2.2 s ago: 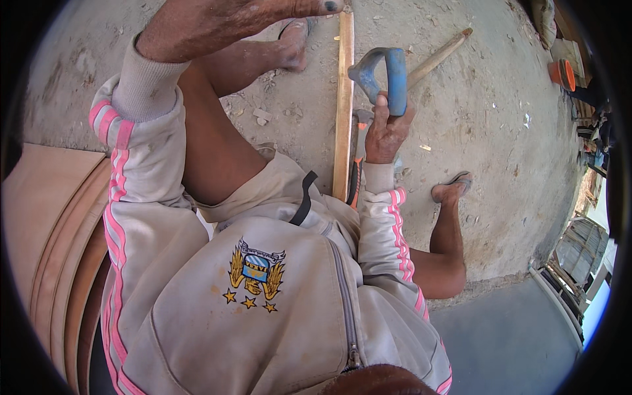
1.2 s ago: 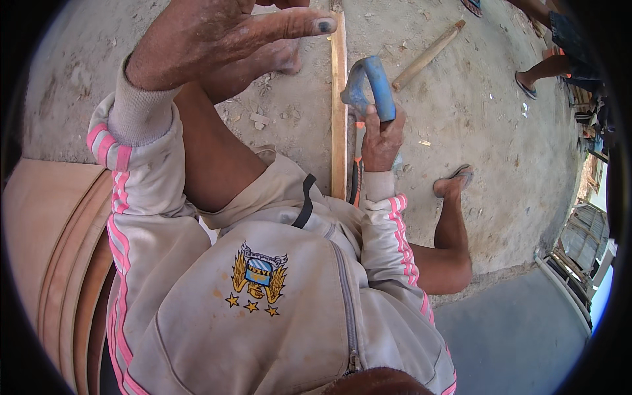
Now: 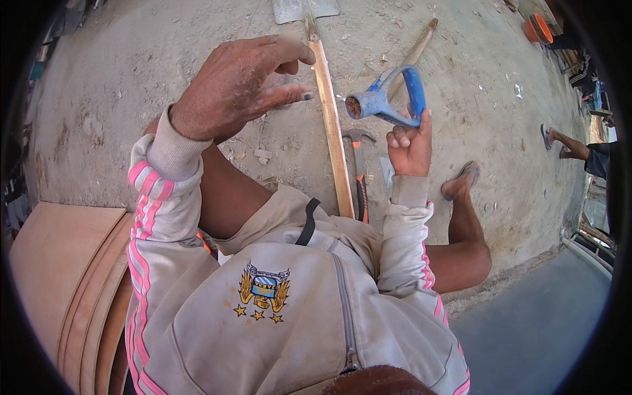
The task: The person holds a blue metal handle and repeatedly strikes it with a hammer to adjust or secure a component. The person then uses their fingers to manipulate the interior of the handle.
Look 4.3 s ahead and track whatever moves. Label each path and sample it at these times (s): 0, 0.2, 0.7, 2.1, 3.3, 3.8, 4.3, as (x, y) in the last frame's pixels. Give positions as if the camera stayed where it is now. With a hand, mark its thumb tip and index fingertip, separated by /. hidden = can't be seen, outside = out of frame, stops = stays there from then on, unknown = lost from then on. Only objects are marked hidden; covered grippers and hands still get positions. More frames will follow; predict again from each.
blue D-shaped shovel handle: (388, 99) (394, 97) (382, 97) (351, 103) (120, 84) (121, 82) (161, 67)
left hand: (299, 95)/(307, 57) (343, 115)/(350, 79) (361, 102)/(373, 79) (353, 125)/(359, 82) unknown
right hand: (429, 111)/(410, 106) (429, 113)/(411, 108) (395, 110)/(373, 108) (335, 125)/(299, 156) (307, 156)/(306, 161) (258, 157)/(255, 153) (251, 152)/(249, 147)

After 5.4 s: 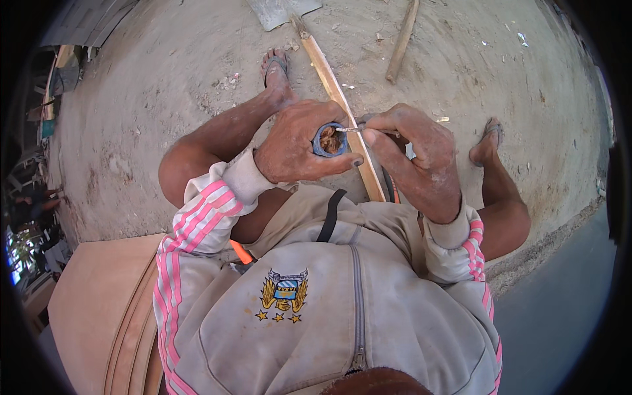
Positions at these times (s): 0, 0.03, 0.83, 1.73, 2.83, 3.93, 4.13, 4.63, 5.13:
blue D-shaped shovel handle: (329, 141) (331, 142) (326, 157) (327, 149) (322, 170) (309, 150) (303, 140) (382, 95) (411, 89)
thin metal nail: (349, 129) (349, 132) (339, 155) (339, 141) (332, 171) (347, 164) (347, 157) (402, 103) (431, 101)
left hand: (353, 163)/(342, 133) (353, 162)/(342, 133) (339, 169)/(335, 151) (340, 162)/(334, 146) (329, 189)/(331, 176) (344, 182)/(345, 163) (345, 172)/(347, 150) (402, 131)/(395, 103) (433, 127)/(422, 98)
right hand: (371, 141)/(373, 132) (371, 142)/(374, 134) (352, 159)/(355, 165) (347, 161)/(358, 153) (343, 180)/(346, 174) (355, 166)/(361, 164) (352, 158)/(361, 159) (409, 106)/(419, 113) (446, 101)/(447, 112)

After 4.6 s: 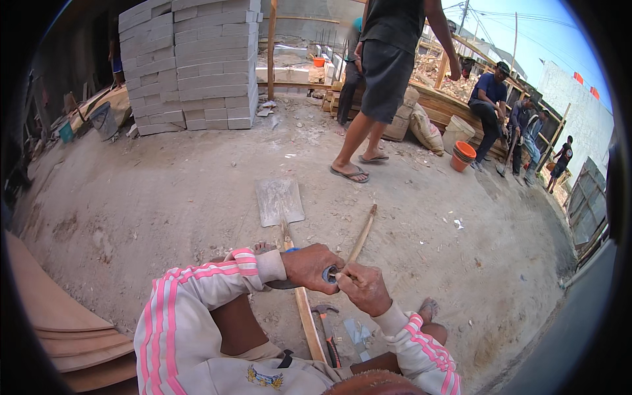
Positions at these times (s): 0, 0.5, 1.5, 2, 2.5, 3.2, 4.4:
blue D-shaped shovel handle: (326, 272) (341, 270) (341, 271) (323, 259) (334, 272) (329, 267) (326, 267)
thin metal nail: (335, 275) (351, 275) (345, 275) (343, 279) (344, 284) stops
left hand: (334, 288)/(332, 277) (352, 289)/(348, 276) (346, 291)/(341, 272) (344, 295)/(341, 273) (347, 301)/(345, 283) (345, 296)/(341, 284) (341, 295)/(340, 284)
right hand: (338, 275)/(343, 280) (358, 273)/(362, 282) (353, 274)/(353, 284) (347, 282)/(343, 289) (350, 286)/(349, 293) (348, 285)/(345, 295) (345, 286)/(343, 295)

